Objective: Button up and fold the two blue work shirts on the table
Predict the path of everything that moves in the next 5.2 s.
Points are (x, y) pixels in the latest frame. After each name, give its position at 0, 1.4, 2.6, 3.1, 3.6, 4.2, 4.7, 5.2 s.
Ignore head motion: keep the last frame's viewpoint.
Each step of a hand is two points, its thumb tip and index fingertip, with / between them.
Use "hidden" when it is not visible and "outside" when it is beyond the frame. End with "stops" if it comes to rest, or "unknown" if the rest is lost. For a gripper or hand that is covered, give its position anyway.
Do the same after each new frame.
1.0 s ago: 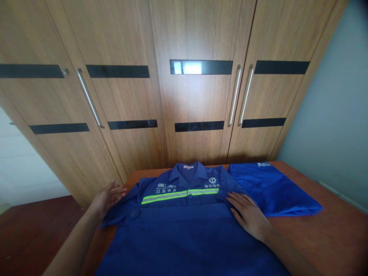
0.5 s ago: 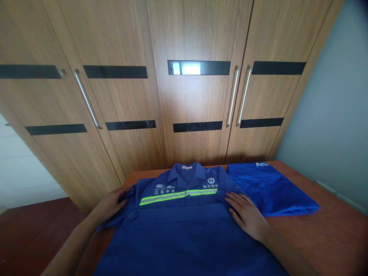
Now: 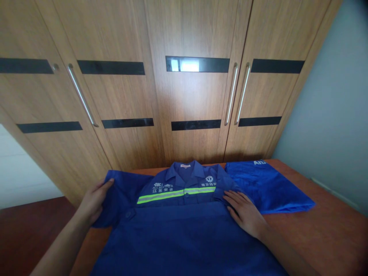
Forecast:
blue work shirt with reflective stripe: (182, 226) (187, 215) (188, 233) (188, 239) (187, 241) (188, 241) (190, 241) (192, 242)
left hand: (118, 182)/(122, 180) (156, 180)/(155, 182) (135, 240)/(143, 230) (142, 241)/(152, 239) (144, 257)/(153, 251) (144, 265)/(152, 258) (188, 259)/(194, 235) (184, 265)/(192, 236)
right hand: (229, 208)/(221, 196) (217, 172)/(214, 166) (253, 227)/(241, 225) (245, 242)/(227, 237) (250, 242)/(235, 237) (261, 244)/(245, 238) (211, 259)/(199, 235) (215, 268)/(203, 237)

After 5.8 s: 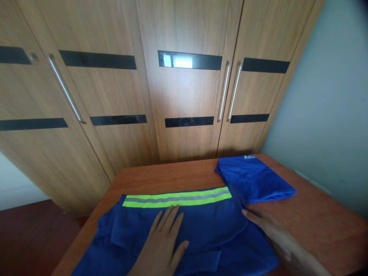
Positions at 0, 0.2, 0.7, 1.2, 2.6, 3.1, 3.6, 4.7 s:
blue work shirt with reflective stripe: (181, 234) (179, 234) (180, 233) (184, 231) (148, 235) (178, 225) hidden (178, 223)
left hand: (183, 243)/(187, 216) (192, 248)/(192, 217) (196, 229)/(189, 203) (188, 255)/(192, 224) unknown

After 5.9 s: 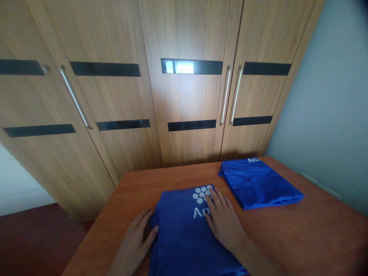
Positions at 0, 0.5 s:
left hand: (155, 226)/(153, 212) (159, 206)/(162, 198)
right hand: (207, 215)/(203, 198) (170, 202)/(169, 189)

